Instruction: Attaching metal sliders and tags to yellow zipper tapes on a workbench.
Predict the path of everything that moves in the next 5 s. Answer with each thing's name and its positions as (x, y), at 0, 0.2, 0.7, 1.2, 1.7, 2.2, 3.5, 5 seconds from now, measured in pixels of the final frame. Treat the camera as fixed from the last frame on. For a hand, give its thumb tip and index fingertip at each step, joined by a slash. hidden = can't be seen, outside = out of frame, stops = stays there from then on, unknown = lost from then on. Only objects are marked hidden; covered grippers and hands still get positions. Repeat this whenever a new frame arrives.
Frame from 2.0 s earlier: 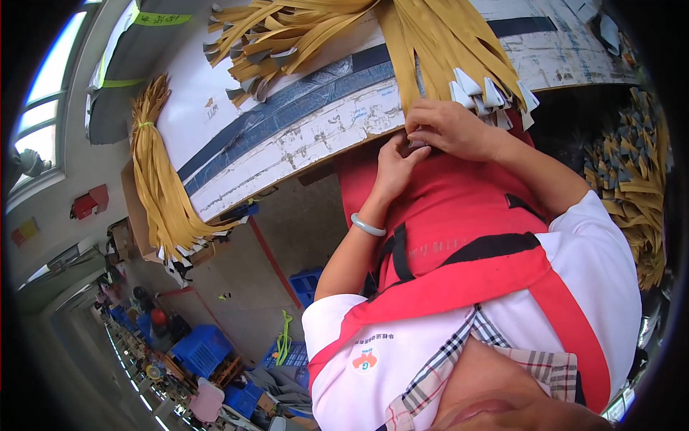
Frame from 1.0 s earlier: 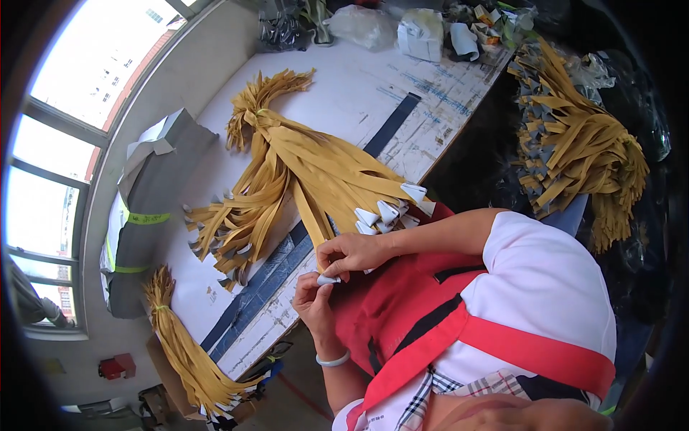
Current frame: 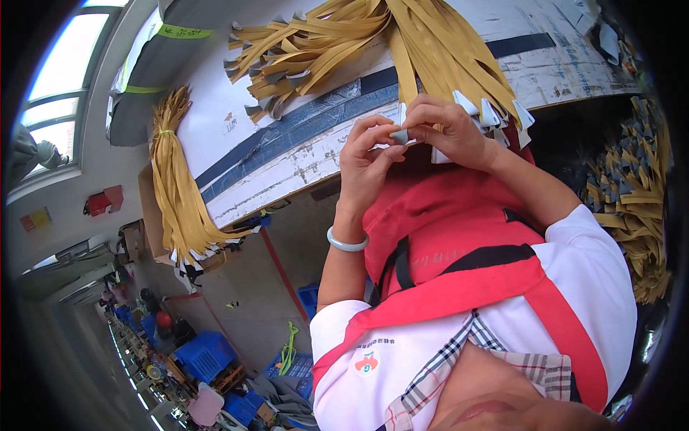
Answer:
yellow fabric strap with grey tip: hidden (395, 73) (395, 73) (386, 59) (396, 53) (395, 58) (403, 33) hidden
left hand: (399, 140)/(393, 132) (404, 148)/(398, 145) (314, 132)/(303, 119) (400, 120)/(396, 112) (407, 123)/(412, 114) (418, 129)/(422, 117) (406, 105)/(402, 94) (438, 140)/(447, 126)
right hand: (410, 132)/(408, 130) (411, 135)/(412, 135) (423, 113)/(430, 111) (417, 111)/(420, 107) (420, 99)/(419, 96) (422, 109)/(422, 104) (410, 96)/(413, 93) (465, 103)/(472, 103)

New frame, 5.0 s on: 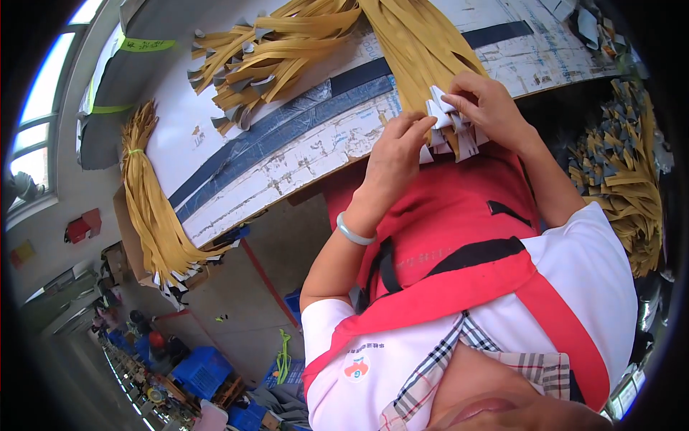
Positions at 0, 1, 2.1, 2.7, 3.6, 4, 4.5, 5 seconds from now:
yellow fabric strap with grey tip: (415, 59) (387, 34) (361, 41) hidden hidden hidden hidden hidden
yellow fabric strap with grey tip: hidden hidden (403, 54) (396, 56) (392, 39) (392, 33) (389, 32) (381, 34)
left hand: (419, 140)/(428, 125) (406, 101)/(403, 91) (316, 97)/(312, 98) (409, 116)/(412, 108) (392, 106)/(389, 93) (398, 109)/(394, 91) (398, 101)/(391, 80) (389, 91)/(383, 88)
right hand: (445, 100)/(452, 99) (419, 98)/(423, 95) (420, 75)/(424, 85) (434, 93)/(439, 94) (412, 117)/(411, 99) (408, 106)/(413, 101) (404, 86)/(407, 90) (398, 94)/(402, 91)

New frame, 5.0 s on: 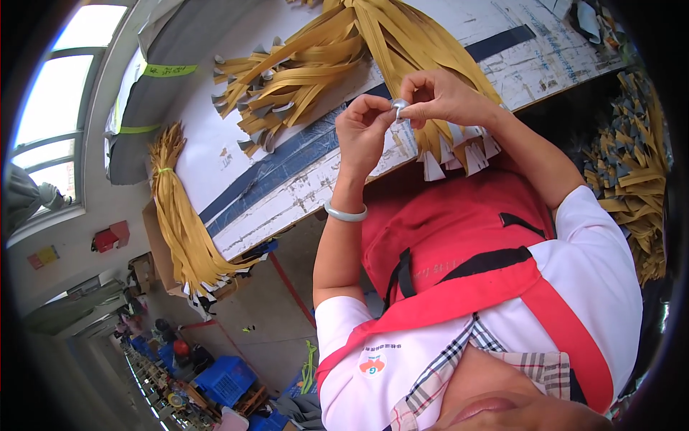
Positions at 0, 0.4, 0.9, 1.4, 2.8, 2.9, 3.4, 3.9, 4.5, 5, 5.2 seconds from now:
yellow fabric strap with grey tip: (383, 57) (385, 58) (340, 59) (315, 35) hidden hidden hidden hidden hidden hidden hidden
yellow fabric strap with grey tip: hidden hidden hidden (451, 57) (393, 65) (388, 66) (384, 79) (382, 82) (384, 81) (376, 66) (381, 63)
left hand: (397, 111)/(390, 109) (396, 112)/(392, 102) (306, 119)/(297, 124) (391, 144)/(392, 140) (417, 149)/(412, 150) (419, 155)/(414, 156) (394, 176)/(397, 175) (389, 174)/(391, 174) (384, 176)/(382, 166) (381, 159)/(375, 153) (378, 152)/(371, 149)
right hand: (403, 115)/(407, 112) (406, 103)/(402, 99) (428, 96)/(435, 99) (506, 129)/(494, 119) (406, 122)/(400, 117) (391, 131)/(381, 123) (399, 167)/(392, 158) (396, 172)/(390, 161) (394, 173)/(397, 162) (387, 158)/(390, 154) (386, 153)/(391, 145)

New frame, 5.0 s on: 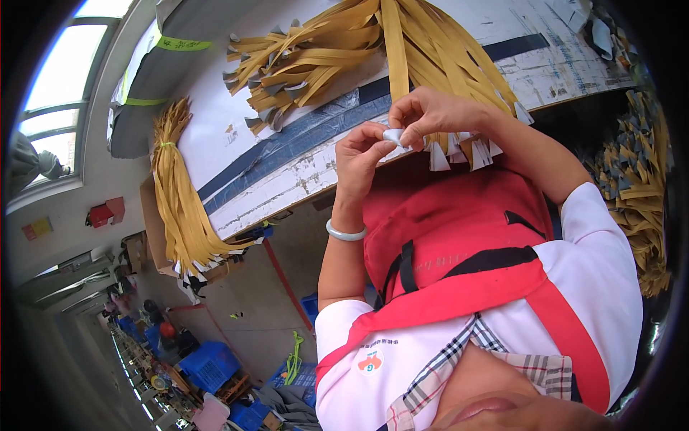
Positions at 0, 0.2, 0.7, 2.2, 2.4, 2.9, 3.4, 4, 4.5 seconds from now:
yellow fabric strap with grey tip: (396, 54) (401, 51) (399, 61) (274, 42) hidden hidden hidden hidden hidden
yellow fabric strap with grey tip: hidden hidden hidden hidden (449, 70) (437, 51) (420, 45) (419, 56) hidden
left hand: (392, 144)/(387, 138) (389, 137)/(383, 134) (388, 131)/(385, 127) (230, 139)/(219, 136) (335, 133)/(333, 127) (450, 122)/(448, 111) (417, 103)/(414, 100) (417, 120)/(419, 116) (287, 115)/(283, 109)
right hand: (399, 143)/(402, 140) (399, 137)/(404, 131) (401, 121)/(402, 122) (482, 84)/(484, 88) (481, 129)/(481, 122) (459, 113)/(461, 109) (429, 110)/(439, 105) (430, 108)/(434, 112) (517, 100)/(524, 98)

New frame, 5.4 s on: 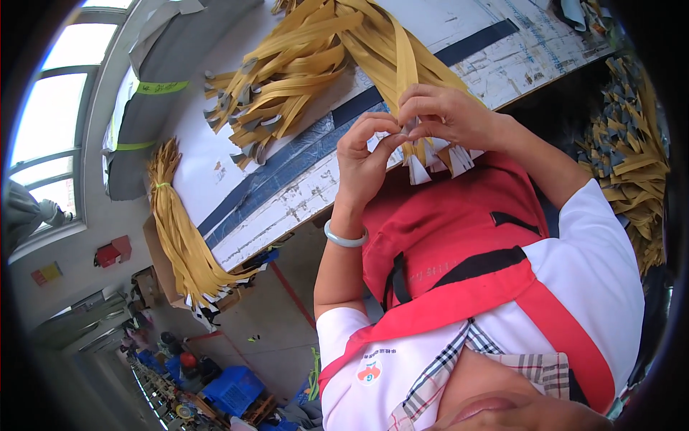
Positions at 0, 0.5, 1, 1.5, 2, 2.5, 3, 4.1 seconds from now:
yellow fabric strap with grey tip: (405, 56) (388, 57) (384, 58) (381, 69) hidden hidden hidden hidden
yellow fabric strap with grey tip: hidden hidden hidden (437, 72) (432, 69) (439, 66) (429, 72) (375, 88)
left hand: (404, 139)/(399, 133) (398, 141)/(392, 127) (379, 125)/(373, 106) (380, 140)/(379, 140) (308, 146)/(306, 140) (458, 154)/(462, 136) (425, 165)/(420, 158) (409, 160)/(404, 130)
right hand: (412, 136)/(411, 121) (403, 134)/(408, 126) (391, 110)/(394, 106) (399, 124)/(406, 131) (492, 128)/(500, 126) (477, 154)/(481, 147) (436, 166)/(432, 153) (425, 154)/(426, 151)

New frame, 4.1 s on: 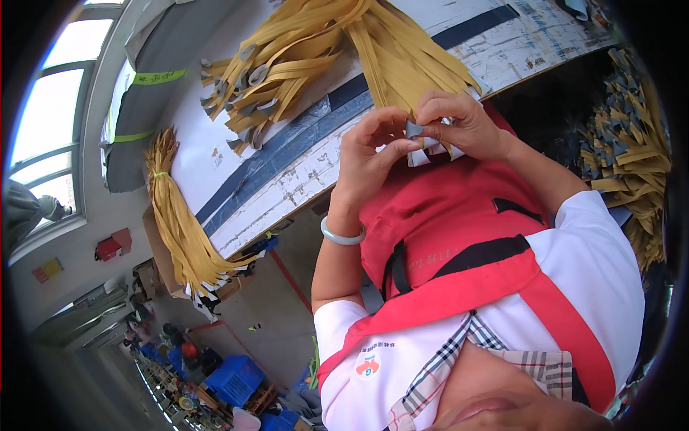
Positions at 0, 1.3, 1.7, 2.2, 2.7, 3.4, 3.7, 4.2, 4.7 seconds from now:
yellow fabric strap with grey tip: hidden (432, 26) (425, 29) (391, 29) (390, 34) (380, 39) (385, 40) (379, 51) hidden
left hand: (408, 140)/(402, 110) (386, 135)/(387, 129) (433, 116)/(435, 106) (421, 97)/(414, 90) (406, 103)/(400, 92) (395, 109)/(387, 106) (387, 103)/(383, 99) (389, 117)/(388, 116) (283, 117)/(276, 109)
right hand: (423, 134)/(425, 130) (487, 82)/(484, 76) (475, 80)/(481, 75) (429, 89)/(426, 89) (419, 99)/(417, 96) (401, 111)/(409, 108) (396, 98)/(399, 90) (405, 92)/(411, 99) (489, 105)/(484, 95)

